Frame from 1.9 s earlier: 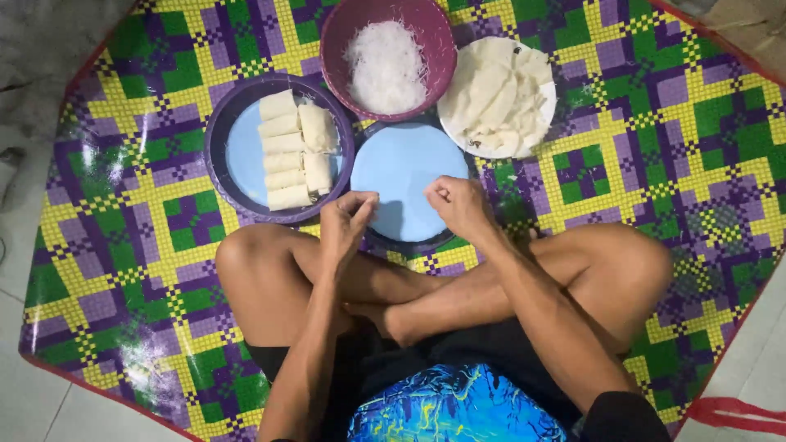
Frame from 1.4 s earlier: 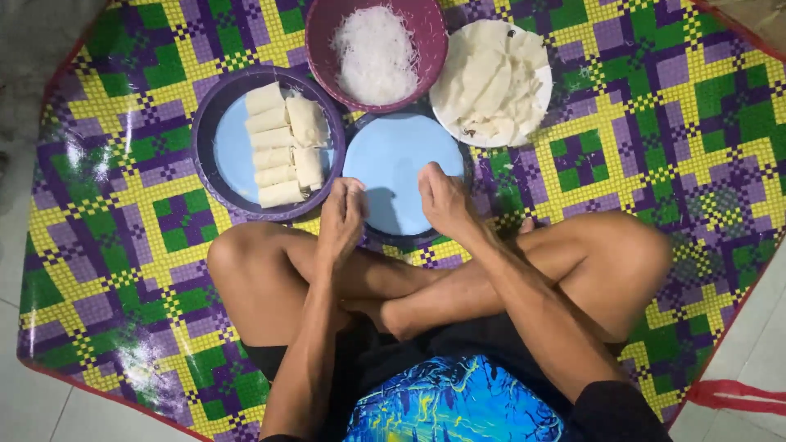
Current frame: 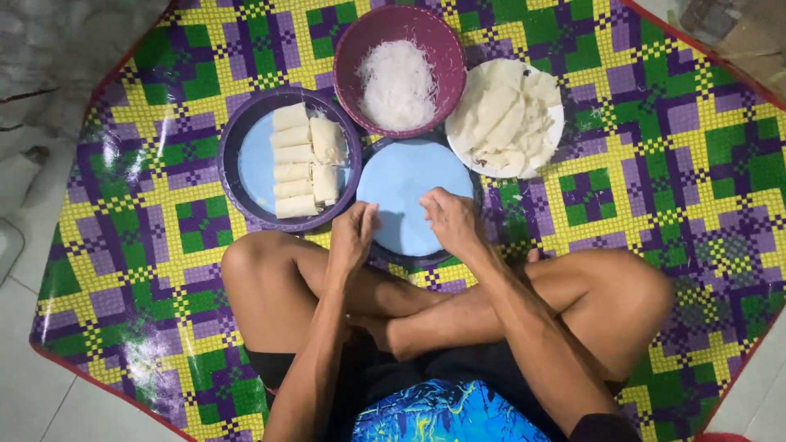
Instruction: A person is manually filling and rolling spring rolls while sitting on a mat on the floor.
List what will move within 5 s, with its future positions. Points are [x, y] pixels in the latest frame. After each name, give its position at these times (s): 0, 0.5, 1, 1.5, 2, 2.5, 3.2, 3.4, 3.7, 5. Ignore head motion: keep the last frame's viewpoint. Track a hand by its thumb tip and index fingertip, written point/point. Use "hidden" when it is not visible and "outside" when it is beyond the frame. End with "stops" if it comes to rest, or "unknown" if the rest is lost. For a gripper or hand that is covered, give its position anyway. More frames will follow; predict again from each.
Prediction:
left hand: [372, 205]/[376, 226] [378, 213]/[385, 211] [373, 202]/[379, 214] [382, 211]/[387, 203] [393, 188]/[412, 195] [379, 176]/[402, 158] [411, 202]/[378, 170] [403, 204]/[354, 171] [399, 203]/[356, 169] [449, 243]/[436, 198]
right hand: [424, 200]/[424, 215] [424, 202]/[421, 210] [423, 192]/[434, 221] [434, 207]/[429, 192] [467, 168]/[456, 185] [467, 172]/[453, 164] [462, 197]/[438, 171] [438, 214]/[410, 185] [433, 216]/[418, 178] [470, 180]/[450, 153]

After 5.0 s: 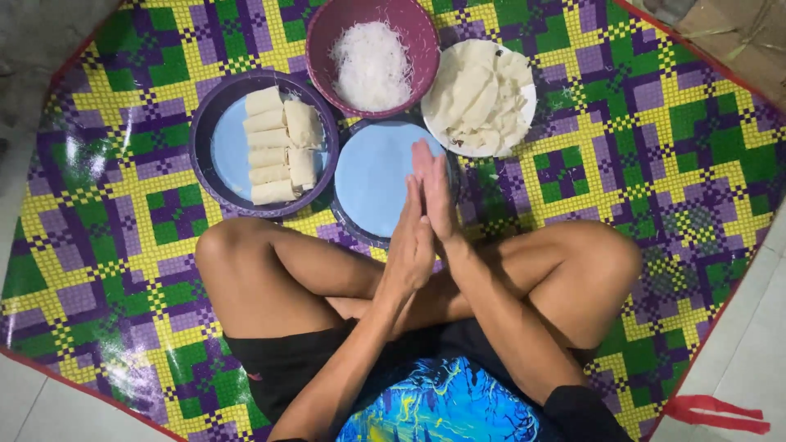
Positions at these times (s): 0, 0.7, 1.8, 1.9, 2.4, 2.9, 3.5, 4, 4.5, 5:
left hand: [423, 219]/[409, 176] [382, 192]/[370, 157] [333, 190]/[351, 195] [336, 190]/[353, 194] [375, 204]/[376, 204] [360, 190]/[370, 197] [356, 189]/[362, 181] [362, 188]/[362, 171] [397, 179]/[398, 162] [403, 172]/[404, 155]
right hand: [442, 158]/[423, 134] [381, 215]/[380, 184] [401, 180]/[398, 203] [400, 177]/[397, 208] [388, 193]/[387, 199] [396, 182]/[394, 199] [397, 181]/[401, 203] [410, 183]/[409, 183] [426, 172]/[429, 173] [441, 171]/[435, 160]

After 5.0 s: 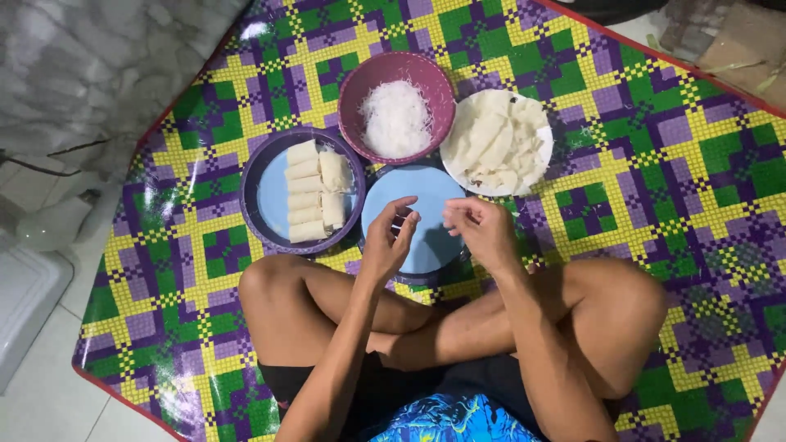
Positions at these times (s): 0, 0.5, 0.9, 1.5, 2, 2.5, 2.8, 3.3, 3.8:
left hand: [415, 216]/[417, 201] [422, 218]/[423, 202] [420, 218]/[422, 201] [382, 220]/[382, 203] [371, 226]/[370, 207] [368, 225]/[368, 209] [375, 224]/[383, 220] [377, 223]/[384, 219] [384, 229]/[381, 228]
right hand: [451, 215]/[446, 205] [454, 203]/[451, 221] [448, 209]/[441, 223] [424, 221]/[424, 229] [388, 230]/[391, 239] [431, 228]/[432, 228] [435, 231]/[434, 232] [407, 230]/[403, 228] [401, 223]/[396, 228]

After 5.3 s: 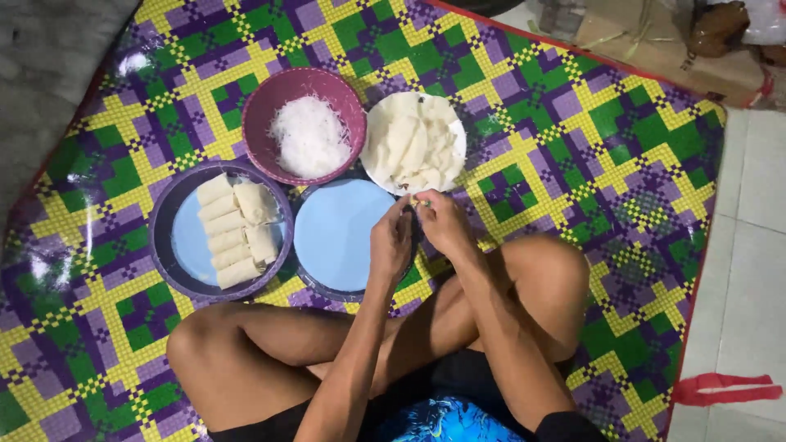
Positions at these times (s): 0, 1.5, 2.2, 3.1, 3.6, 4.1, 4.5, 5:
left hand: [406, 225]/[410, 197] [379, 221]/[372, 200] [360, 222]/[354, 203] [347, 239]/[342, 217] [334, 240]/[328, 220] [326, 242]/[321, 221] [315, 243]/[308, 223] [311, 242]/[304, 222]
right hand: [424, 210]/[415, 201] [395, 224]/[390, 227] [388, 238]/[392, 239] [410, 227]/[406, 230] [371, 231]/[358, 232] [356, 239]/[356, 244] [347, 235]/[358, 243] [329, 219]/[348, 232]

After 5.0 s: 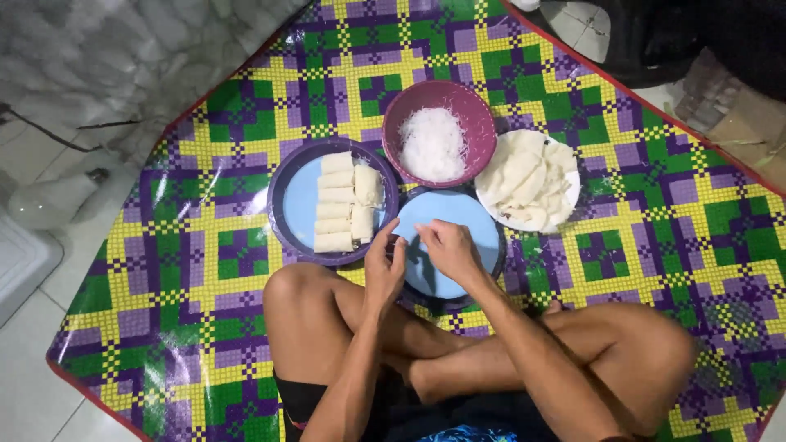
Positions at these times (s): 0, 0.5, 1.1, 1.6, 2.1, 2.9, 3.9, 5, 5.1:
left hand: [398, 240]/[397, 220] [395, 238]/[393, 217] [395, 238]/[393, 216] [395, 238]/[393, 218] [444, 252]/[437, 228] [495, 269]/[489, 230] [462, 233]/[460, 237] [444, 215]/[442, 188] [436, 220]/[434, 193]
right hand: [422, 226]/[435, 243] [416, 234]/[421, 245] [418, 251]/[419, 240] [423, 229]/[433, 253] [432, 254]/[435, 220] [503, 225]/[483, 211] [484, 219]/[489, 234] [509, 207]/[508, 180] [493, 214]/[489, 193]

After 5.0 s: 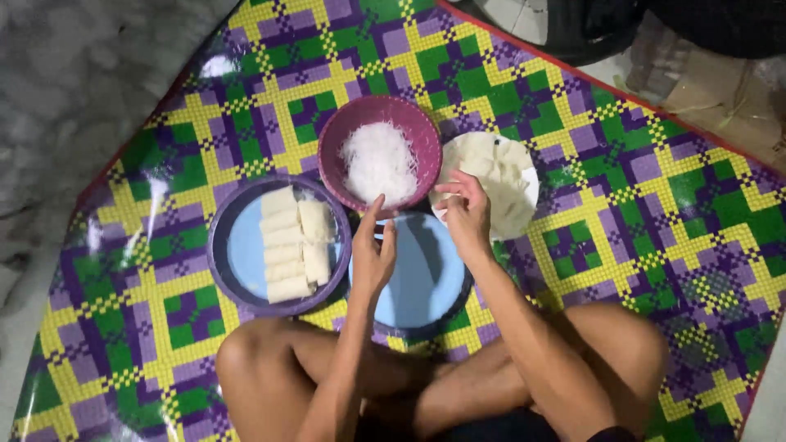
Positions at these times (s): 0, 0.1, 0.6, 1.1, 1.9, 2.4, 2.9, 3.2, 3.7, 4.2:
pale uncooked spring roll: [289, 289] [289, 289] [289, 289] [289, 289] [289, 289] [289, 289] [289, 289] [289, 289] [289, 289] [271, 272]
left hand: [387, 224]/[382, 196] [380, 230]/[374, 202] [363, 261]/[367, 263] [366, 260]/[367, 261] [365, 265]/[361, 249] [374, 252]/[367, 229] [369, 261]/[377, 231] [292, 245]/[294, 221] [269, 259]/[275, 248] [267, 271]/[266, 257]
right hand: [455, 203]/[449, 174] [441, 212]/[434, 190] [389, 255]/[383, 247] [398, 262]/[382, 244] [402, 255]/[406, 262] [394, 225]/[383, 216] [384, 244]/[383, 217] [337, 296]/[325, 277] [317, 278]/[308, 262] [304, 274]/[297, 257]

